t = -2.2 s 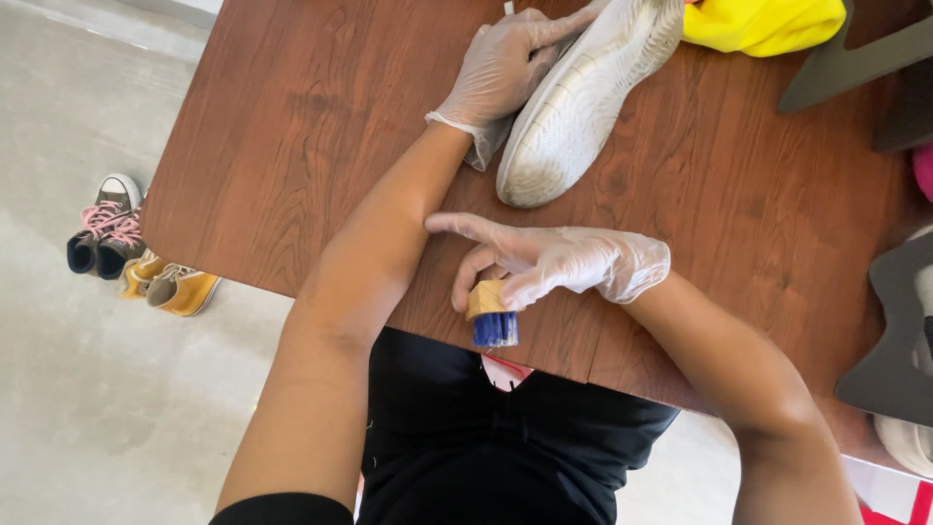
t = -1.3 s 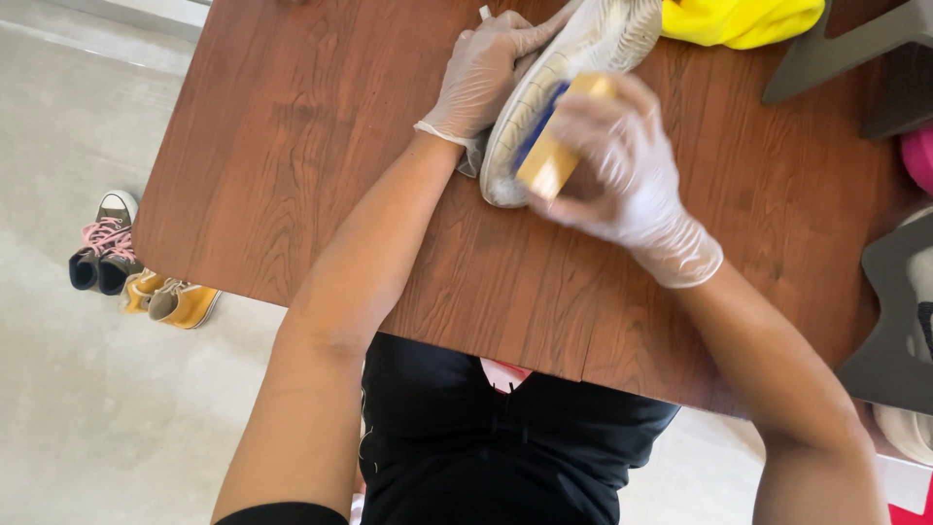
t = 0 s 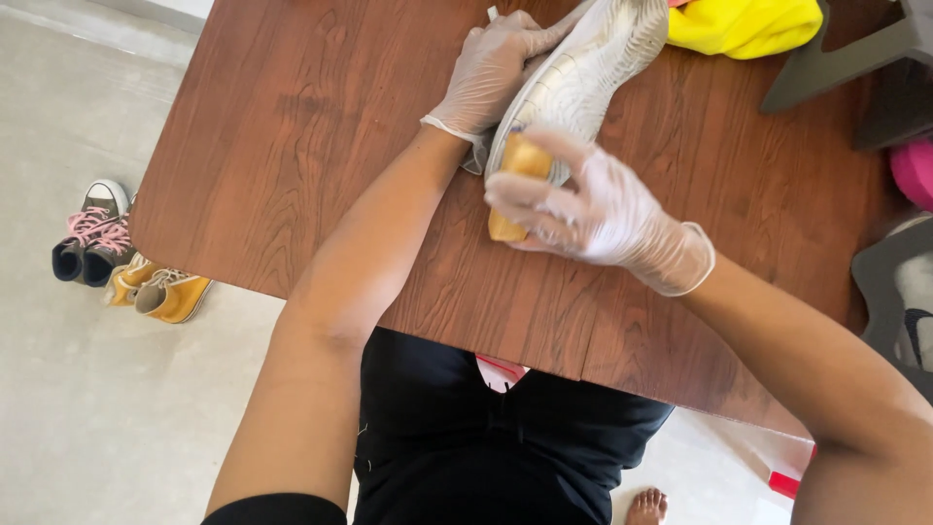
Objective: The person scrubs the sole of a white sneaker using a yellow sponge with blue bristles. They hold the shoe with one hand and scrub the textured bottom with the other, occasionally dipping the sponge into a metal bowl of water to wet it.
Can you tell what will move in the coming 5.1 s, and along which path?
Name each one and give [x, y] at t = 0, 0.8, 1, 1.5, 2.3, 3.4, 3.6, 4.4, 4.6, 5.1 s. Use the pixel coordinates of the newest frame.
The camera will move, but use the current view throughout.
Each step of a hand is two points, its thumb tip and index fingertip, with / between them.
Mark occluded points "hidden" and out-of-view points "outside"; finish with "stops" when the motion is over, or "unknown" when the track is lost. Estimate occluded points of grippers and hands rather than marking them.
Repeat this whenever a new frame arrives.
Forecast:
yellow scrub brush with blue bristles: [519, 185] [575, 59] [524, 139] [554, 188] [577, 144] [583, 53] [498, 173] [522, 102] [503, 147] [554, 86]
left hand: [562, 51]/[588, 9] [556, 54]/[578, 31] [554, 61]/[586, 13] [556, 52]/[585, 16] [554, 50]/[584, 18] [554, 62]/[584, 33] [566, 32]/[559, 52] [553, 63]/[579, 34] [543, 70]/[556, 52] [551, 73]/[550, 73]
right hand: [510, 224]/[495, 186] [523, 111]/[568, 32] [492, 183]/[511, 120] [529, 235]/[550, 202] [543, 209]/[556, 146] [536, 98]/[584, 34] [489, 223]/[511, 108] [488, 174]/[496, 87] [482, 189]/[489, 114] [515, 136]/[545, 83]

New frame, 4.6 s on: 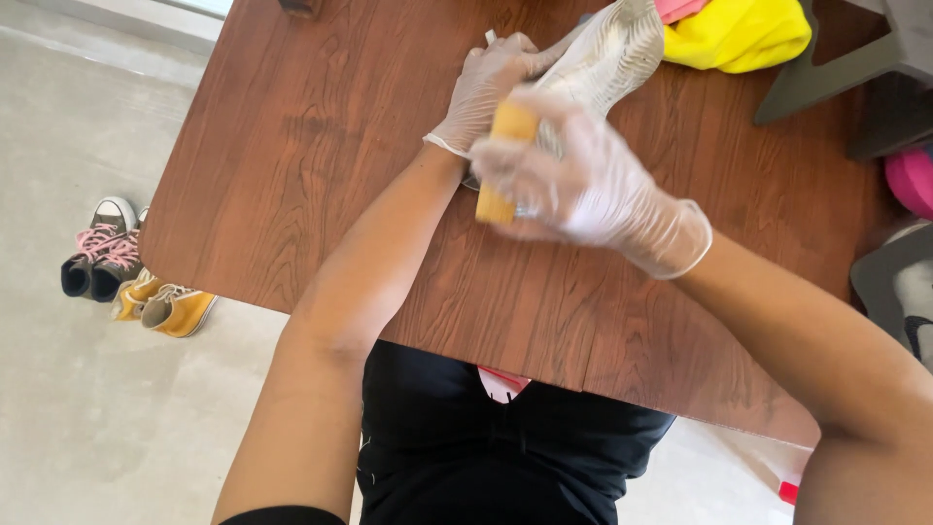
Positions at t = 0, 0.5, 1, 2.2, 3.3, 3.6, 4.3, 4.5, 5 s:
yellow scrub brush with blue bristles: [507, 162] [557, 103] [567, 78] [514, 197] [624, 52] [533, 167] [522, 166] [554, 131] [527, 213]
left hand: [545, 85]/[558, 67] [553, 88]/[552, 88] [552, 81]/[544, 84] [567, 39]/[556, 83] [565, 51]/[539, 90] [575, 43]/[535, 73] [577, 49]/[531, 79] [563, 74]/[586, 60] [557, 69]/[587, 44]
right hand: [487, 202]/[494, 131] [519, 151]/[548, 100] [521, 147]/[545, 75] [495, 242]/[504, 198] [559, 104]/[610, 50] [507, 200]/[530, 145] [493, 195]/[520, 134] [505, 197]/[526, 132] [502, 247]/[530, 216]

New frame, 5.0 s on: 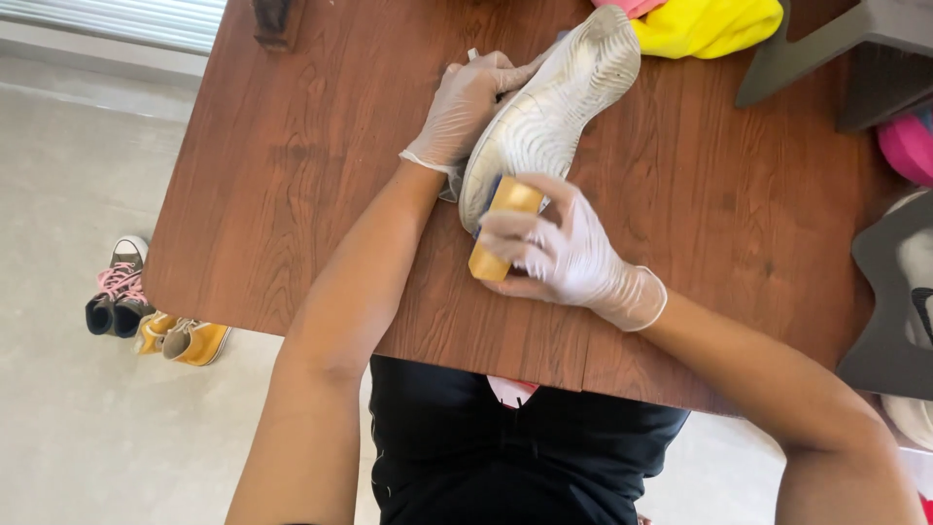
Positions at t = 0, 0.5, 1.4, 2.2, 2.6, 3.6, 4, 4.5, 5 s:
yellow scrub brush with blue bristles: [503, 227] [587, 169] [543, 191] [561, 118] [541, 116] [486, 225] [513, 118] [539, 70] [486, 209]
left hand: [523, 84]/[549, 57] [532, 87]/[556, 65] [531, 90]/[555, 65] [534, 82]/[540, 76] [538, 74]/[558, 76] [536, 64]/[489, 100] [504, 105]/[499, 118] [510, 109]/[509, 121] [536, 65]/[503, 108]
right hand: [483, 262]/[505, 231] [554, 203]/[593, 170] [505, 242]/[531, 203] [530, 158]/[562, 112] [502, 171]/[523, 120] [476, 272]/[467, 232] [481, 162]/[501, 121] [496, 127]/[520, 72] [466, 262]/[479, 223]

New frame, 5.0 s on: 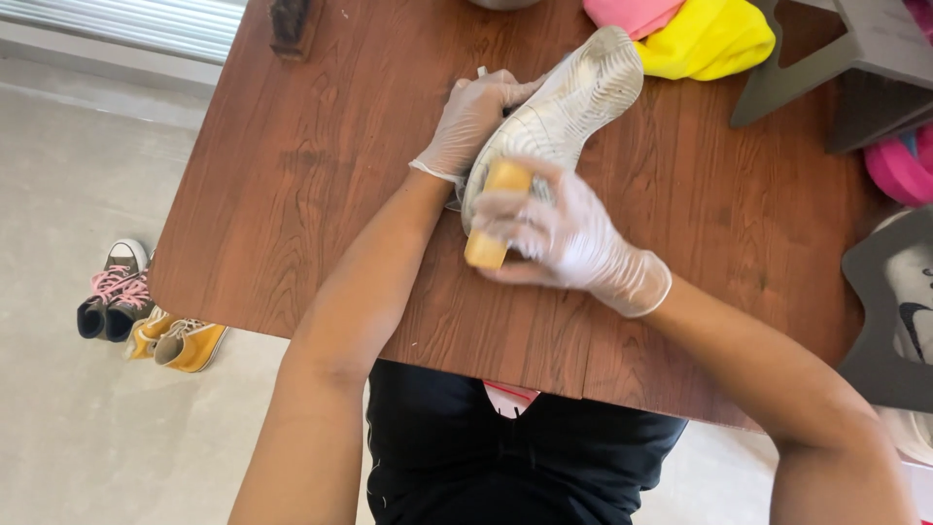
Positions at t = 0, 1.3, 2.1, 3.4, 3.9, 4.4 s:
yellow scrub brush with blue bristles: [497, 213] [577, 114] [561, 123] [560, 113] [579, 77] [520, 138]
left hand: [548, 77]/[515, 117] [549, 109]/[565, 83] [551, 110]/[558, 88] [531, 73]/[530, 82] [531, 70]/[534, 96] [527, 69]/[526, 97]
right hand: [476, 265]/[491, 227] [540, 142]/[574, 99] [514, 173]/[543, 116] [521, 158]/[556, 109] [529, 116]/[564, 68] [479, 209]/[492, 153]

